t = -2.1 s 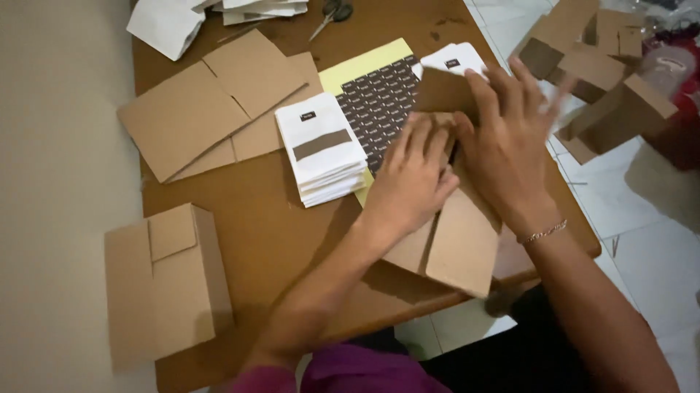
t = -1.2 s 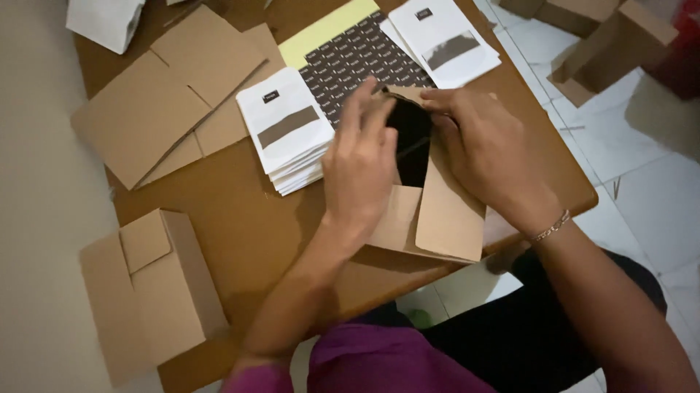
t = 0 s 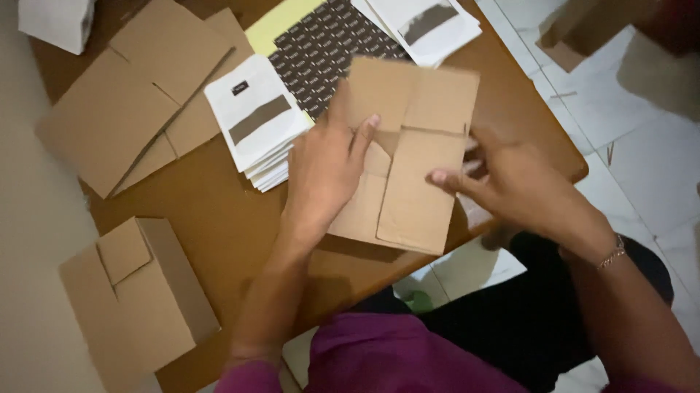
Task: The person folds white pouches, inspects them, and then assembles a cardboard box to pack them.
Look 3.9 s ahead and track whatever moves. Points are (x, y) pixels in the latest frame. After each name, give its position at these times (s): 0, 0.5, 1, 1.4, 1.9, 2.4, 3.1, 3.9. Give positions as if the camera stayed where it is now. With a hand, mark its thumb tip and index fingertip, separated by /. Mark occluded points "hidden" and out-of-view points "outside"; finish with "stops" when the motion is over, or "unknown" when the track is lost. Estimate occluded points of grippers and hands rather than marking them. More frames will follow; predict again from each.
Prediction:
brown cardboard box: (402, 158) (434, 136) (434, 158) (416, 178) (423, 192) (409, 196) (403, 192) (403, 190)
left hand: (371, 119)/(341, 79) (307, 125)/(312, 107) (429, 228)/(430, 184) (403, 280)/(394, 208) (354, 243)/(368, 252) (337, 223)/(348, 218) (387, 242)/(392, 192) (389, 228)/(398, 190)
right hand: (432, 181)/(450, 141) (656, 94)/(570, 95) (451, 188)/(437, 155) (462, 175)/(475, 120) (470, 205)/(477, 131) (431, 187)/(415, 171) (442, 188)/(424, 177) (449, 180)/(437, 186)

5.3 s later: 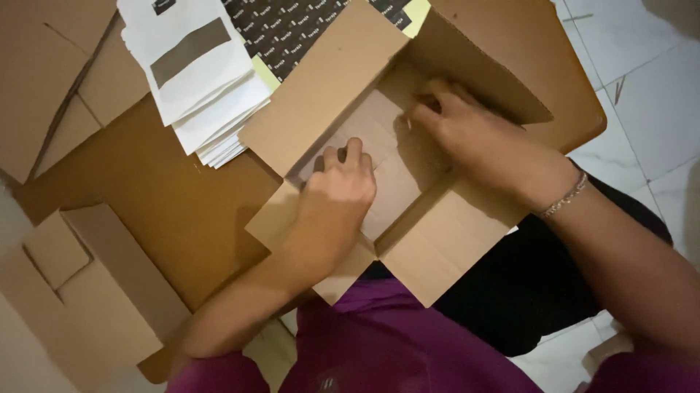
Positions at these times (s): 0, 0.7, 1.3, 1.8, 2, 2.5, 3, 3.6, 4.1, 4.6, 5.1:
left hand: (346, 176)/(350, 178) (354, 177)/(362, 161) (358, 189)/(376, 159) (367, 207)/(387, 146) (363, 202)/(380, 153) (365, 192)/(381, 157) (356, 183)/(362, 168) (368, 202)/(365, 167) (378, 197)/(362, 176) (381, 205)/(364, 173) (381, 191)/(366, 175)
right hand: (448, 127)/(418, 122) (445, 123)/(421, 112) (442, 128)/(416, 111) (445, 139)/(416, 118) (450, 145)/(405, 103) (434, 129)/(402, 93) (402, 132)/(402, 99) (396, 148)/(399, 101) (408, 140)/(401, 100) (407, 134)/(401, 102) (401, 131)/(398, 101)

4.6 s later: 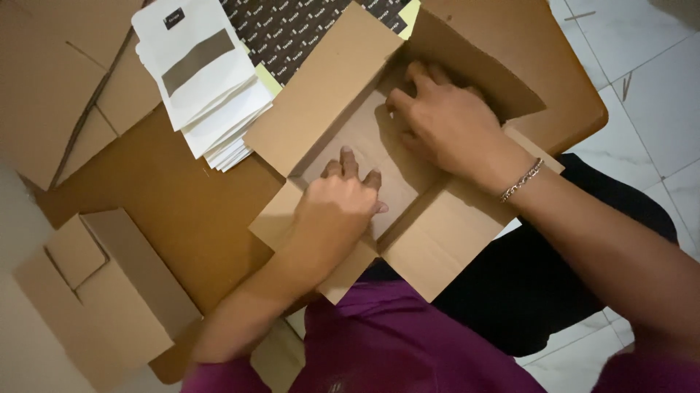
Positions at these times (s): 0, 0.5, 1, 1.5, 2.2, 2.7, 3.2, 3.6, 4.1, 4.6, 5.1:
white window pouch with black label: (195, 56) (195, 56) (195, 53) (166, 40) (410, 142) (398, 139) (394, 157) (394, 160) (386, 160) (376, 160) (373, 159)
white window pouch with black label: hidden hidden hidden (204, 84) (204, 84) (204, 84) (204, 84) (204, 84) (204, 84) (211, 91) (298, 122)
left hand: (384, 205)/(367, 174) (383, 191)/(368, 175) (237, 95)/(211, 39) (144, 68)/(148, 47) (332, 214)/(383, 184) (345, 223)/(371, 181) (372, 213)/(386, 159) (388, 224)/(388, 156) (383, 206)/(381, 142) (240, 146)/(223, 73) (180, 130)/(192, 119)
right hand: (407, 135)/(400, 104) (401, 132)/(397, 103) (405, 136)/(393, 117) (392, 132)/(379, 117) (520, 2)/(456, 19) (453, 95)/(444, 45) (448, 121)/(450, 104) (442, 113)/(448, 106) (409, 184)/(399, 127) (401, 196)/(378, 138) (385, 143)/(389, 90)

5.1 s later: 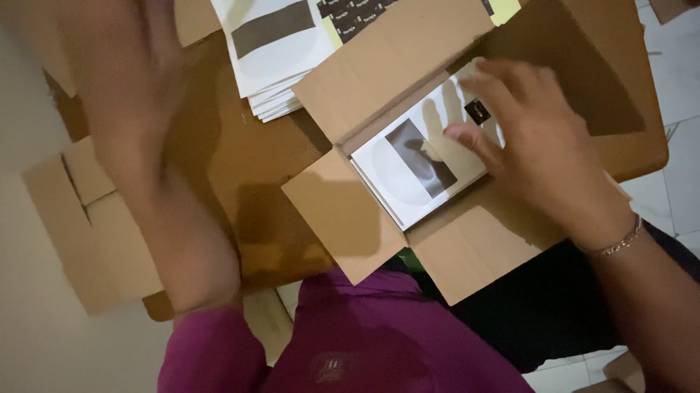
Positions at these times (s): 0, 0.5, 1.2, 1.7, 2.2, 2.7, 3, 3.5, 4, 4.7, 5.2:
brown cardboard box: (434, 140) (434, 140) (434, 140) (434, 140) (434, 140) (444, 152) (442, 150) (447, 151) (446, 151) (415, 148) (415, 152)
white window pouch with black label: (365, 89) (465, 152) (450, 146) (448, 148) (433, 181) stops
left hand: (243, 67)/(257, 58) (388, 199)/(439, 189) (415, 188)/(406, 170) (419, 174)/(418, 163) (334, 78)/(314, 41) (395, 115)/(396, 76) (435, 209)/(460, 159) (422, 188)/(455, 158) (395, 191)/(449, 141) (337, 81)/(378, 40) (347, 80)/(389, 20)
right hand: (450, 133)/(469, 78) (536, 97)/(521, 84) (453, 154)/(453, 129) (446, 167)/(447, 144) (654, 67)/(621, 64) (563, 142)/(517, 134) (558, 144)/(527, 129) (615, 217)/(589, 136) (535, 132)/(544, 113) (494, 138)/(481, 112) (487, 181)/(528, 111)

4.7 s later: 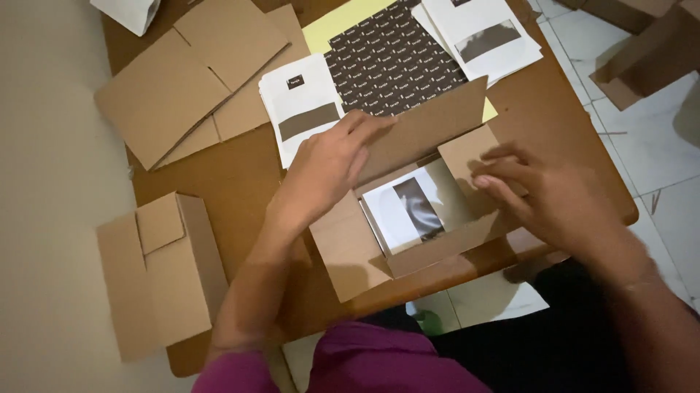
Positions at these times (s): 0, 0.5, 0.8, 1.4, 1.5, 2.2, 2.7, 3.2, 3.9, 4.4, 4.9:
brown cardboard box: (421, 202) (423, 205) (447, 203) (441, 203) (442, 203) (435, 204) (438, 203) (438, 205) (434, 204) (444, 207) (457, 183)
left hand: (361, 148)/(390, 120) (368, 146)/(397, 108) (399, 187)/(423, 173) (456, 293)/(498, 249) (445, 255)/(483, 234) (393, 233)/(412, 181) (375, 228)/(404, 184) (392, 218)/(413, 166) (394, 212)/(405, 188) (413, 210)/(416, 183) (374, 141)/(348, 92)
right hand: (481, 186)/(470, 169) (482, 223)/(507, 169) (575, 172)/(574, 162) (526, 187)/(502, 182) (542, 177)/(506, 179) (444, 204)/(444, 180) (429, 192)/(409, 175) (435, 186)/(422, 172) (425, 200)/(443, 196) (419, 208)/(406, 158) (422, 176)/(431, 124)

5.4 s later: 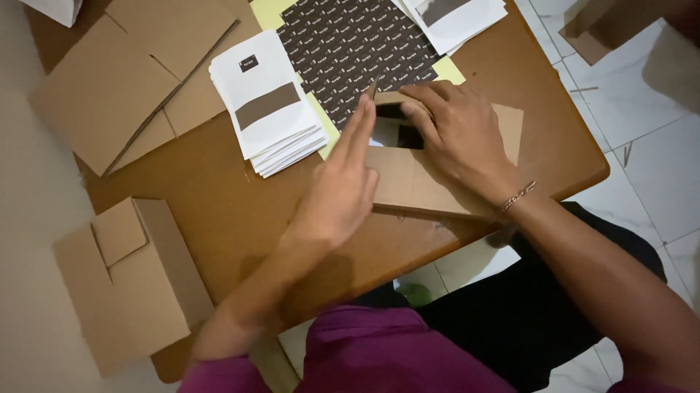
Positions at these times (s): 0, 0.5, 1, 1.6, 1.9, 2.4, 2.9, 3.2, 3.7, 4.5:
brown cardboard box: (440, 162) (434, 155) (433, 156) (435, 159) (436, 159) (435, 160) (435, 162) (435, 164) (437, 159) (447, 147)
left hand: (373, 170)/(370, 101) (380, 197)/(404, 147) (392, 204)/(412, 163) (398, 155)/(383, 132) (373, 136)/(370, 111) (365, 118)/(353, 96) (361, 120)/(361, 89) (367, 106)/(373, 97) (358, 105)/(374, 96) (346, 100)/(363, 85)
right hand: (407, 102)/(401, 91) (413, 86)/(404, 85) (414, 80)/(408, 93) (403, 123)/(396, 94) (394, 136)/(392, 101) (393, 142)/(384, 112) (394, 144)/(383, 119) (399, 140)/(390, 108) (501, 122)/(535, 95) (538, 103)/(534, 71)

